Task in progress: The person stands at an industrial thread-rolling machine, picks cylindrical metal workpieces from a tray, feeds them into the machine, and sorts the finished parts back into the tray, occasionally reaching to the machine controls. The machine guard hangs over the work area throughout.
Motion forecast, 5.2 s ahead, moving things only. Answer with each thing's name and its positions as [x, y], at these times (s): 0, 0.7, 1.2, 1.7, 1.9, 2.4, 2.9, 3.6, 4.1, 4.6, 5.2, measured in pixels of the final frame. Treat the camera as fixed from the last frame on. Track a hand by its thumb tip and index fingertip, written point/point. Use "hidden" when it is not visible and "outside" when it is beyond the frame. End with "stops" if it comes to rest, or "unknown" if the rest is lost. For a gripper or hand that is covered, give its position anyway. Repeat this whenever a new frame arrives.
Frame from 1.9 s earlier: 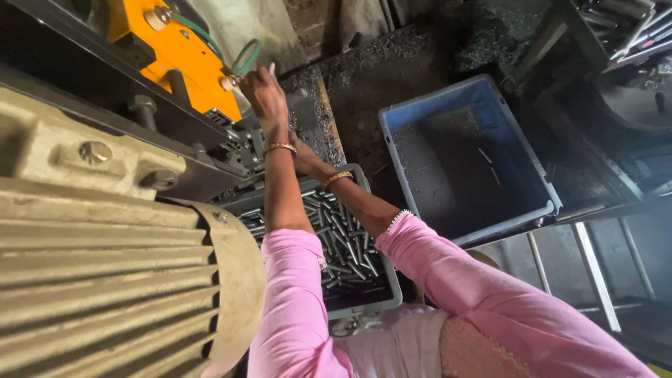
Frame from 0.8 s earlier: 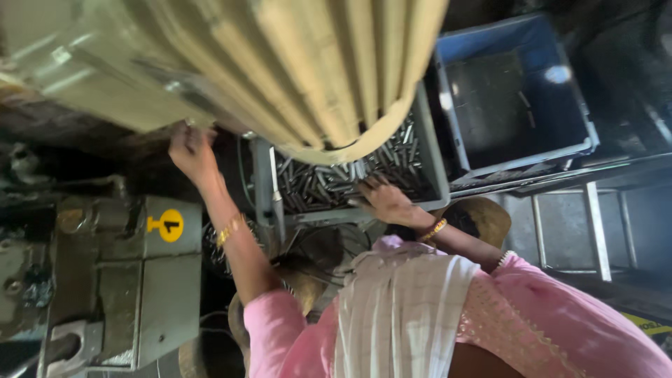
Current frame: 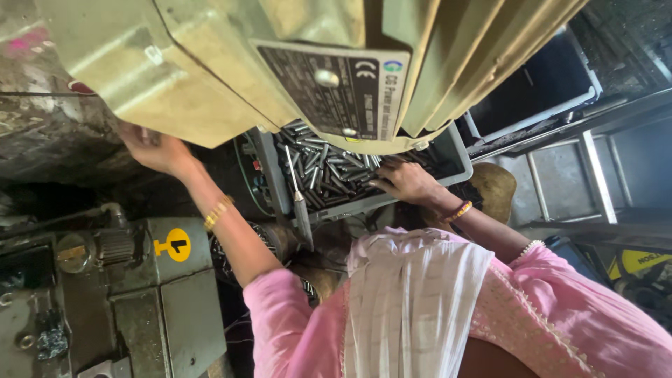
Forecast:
left hand: [150, 105]/[135, 101] [343, 164]/[336, 163] [337, 165]/[331, 165] [334, 166]/[328, 167] [333, 167]/[328, 167] [330, 169]/[325, 169] [340, 151]/[330, 147] outside outside outside [331, 172]/[329, 174]
right hand: [374, 186]/[379, 174] [374, 181]/[383, 174] [374, 180]/[383, 175] [375, 181]/[384, 177] [375, 182]/[385, 179] [373, 185]/[384, 183] [371, 137]/[371, 127] [324, 42]/[330, 35] [327, 44]/[327, 33] outside outside

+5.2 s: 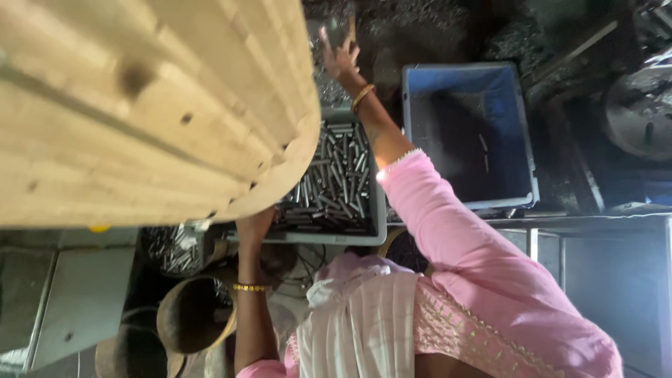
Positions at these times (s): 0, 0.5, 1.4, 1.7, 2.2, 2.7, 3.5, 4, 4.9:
cylindrical steel pin: hidden hidden hidden hidden [410, 180] [336, 147] hidden hidden hidden
left hand: [275, 194]/[274, 195] [280, 189]/[274, 194] [294, 191]/[288, 192] [290, 194]/[284, 194] [291, 196]/[282, 200] [289, 193]/[279, 193] [290, 191]/[281, 201] [286, 193]/[276, 200] [265, 204]/[251, 196]
right hand: [311, 32]/[321, 20] [319, 36]/[333, 9] [308, 80]/[312, 67] [386, 99]/[392, 91] [407, 179]/[410, 173] [335, 166]/[328, 148] [319, 90]/[326, 67] [321, 81]/[329, 58] [319, 32]/[313, 22]

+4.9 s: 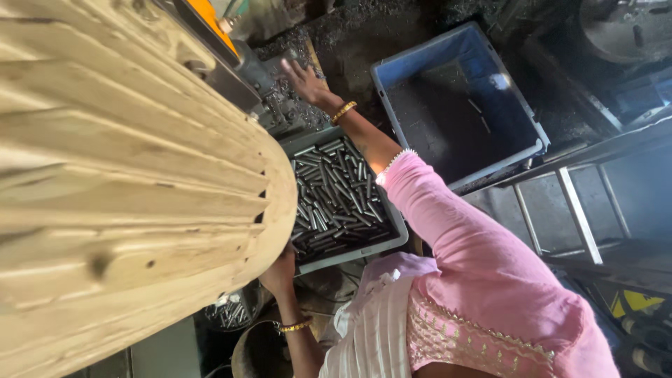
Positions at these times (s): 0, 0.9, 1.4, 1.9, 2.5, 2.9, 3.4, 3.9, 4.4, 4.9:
left hand: [287, 238]/[273, 234] [283, 242]/[273, 236] [294, 50]/[282, 55] outside/[257, 7] [352, 209]/[351, 193] [111, 180]/[111, 179] [98, 168]/[83, 166] [300, 225]/[296, 224] [295, 221]/[289, 223] [290, 223]/[286, 225]
right hand: [277, 66]/[270, 58] [264, 96]/[270, 67] [259, 105]/[258, 96] [252, 114]/[247, 85] [335, 185]/[328, 159] [341, 222]/[349, 211] [343, 224]/[351, 214] [340, 226]/[349, 217] stops

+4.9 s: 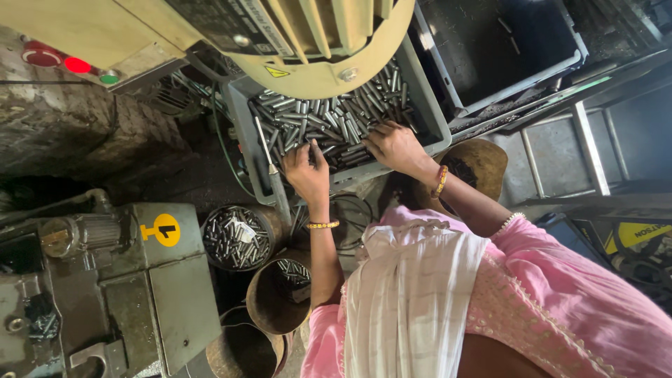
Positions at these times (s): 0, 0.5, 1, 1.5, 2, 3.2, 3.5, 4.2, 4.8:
left hand: [313, 142]/[309, 145] [312, 144]/[307, 146] [309, 146]/[305, 149] [304, 146]/[299, 149] outside [306, 176]/[295, 169] [312, 166]/[299, 166] [319, 159]/[309, 165] [318, 149]/[314, 161]
right hand: [366, 144]/[373, 141] [364, 146]/[374, 143] [360, 154]/[372, 151] [360, 135]/[368, 130] [301, 19]/[302, 17] outside outside [309, 41]/[305, 26] [320, 47]/[318, 35]

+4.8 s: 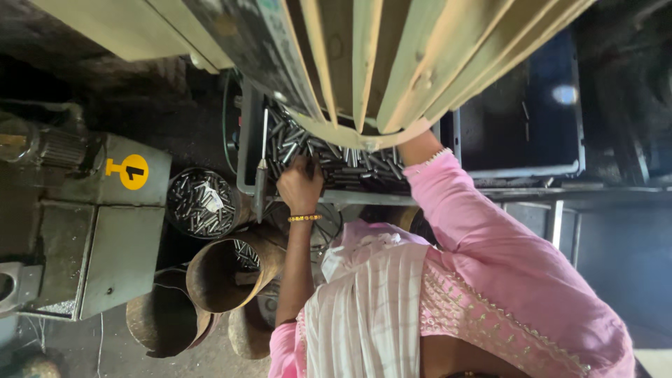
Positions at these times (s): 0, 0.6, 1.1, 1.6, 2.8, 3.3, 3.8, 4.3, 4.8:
cylindrical steel pin: hidden [506, 179] [394, 110] hidden hidden hidden hidden hidden hidden
cylindrical steel pin: hidden hidden hidden [390, 143] hidden hidden hidden hidden outside
left hand: [316, 156]/[308, 167] [327, 160]/[316, 165] [327, 156]/[312, 163] [328, 157]/[315, 166] [321, 156]/[310, 167] [311, 162]/[302, 165] [310, 176]/[298, 164] [308, 173]/[294, 165] [388, 17]/[372, 6]
right hand: [356, 63]/[358, 51] [496, 170]/[503, 166] [387, 130]/[381, 115] [389, 147]/[391, 137] [366, 34]/[373, 20] outside outside outside [340, 17]/outside

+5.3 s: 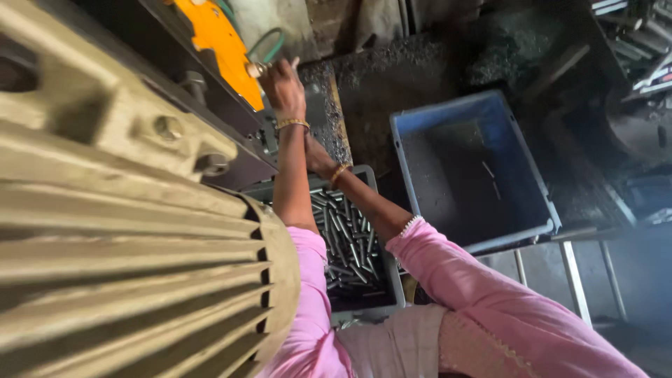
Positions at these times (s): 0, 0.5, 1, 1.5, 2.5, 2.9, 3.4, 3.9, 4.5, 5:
left hand: [293, 43]/[284, 45] [339, 150]/[330, 130] [124, 206]/[116, 205] [73, 195]/[87, 169] [290, 260]/[284, 258] [283, 262]/[278, 262] [283, 265]/[278, 265] [282, 266]/[276, 267] [277, 266]/[272, 266] [327, 141]/[289, 121]
right hand: [269, 153]/[273, 117] [342, 187]/[339, 163] [337, 281]/[345, 265] [341, 283]/[346, 261] [337, 281]/[348, 277] [338, 281]/[349, 278] [338, 282]/[350, 281] [337, 285]/[348, 283] [333, 286]/[341, 281] [293, 139]/[292, 128]

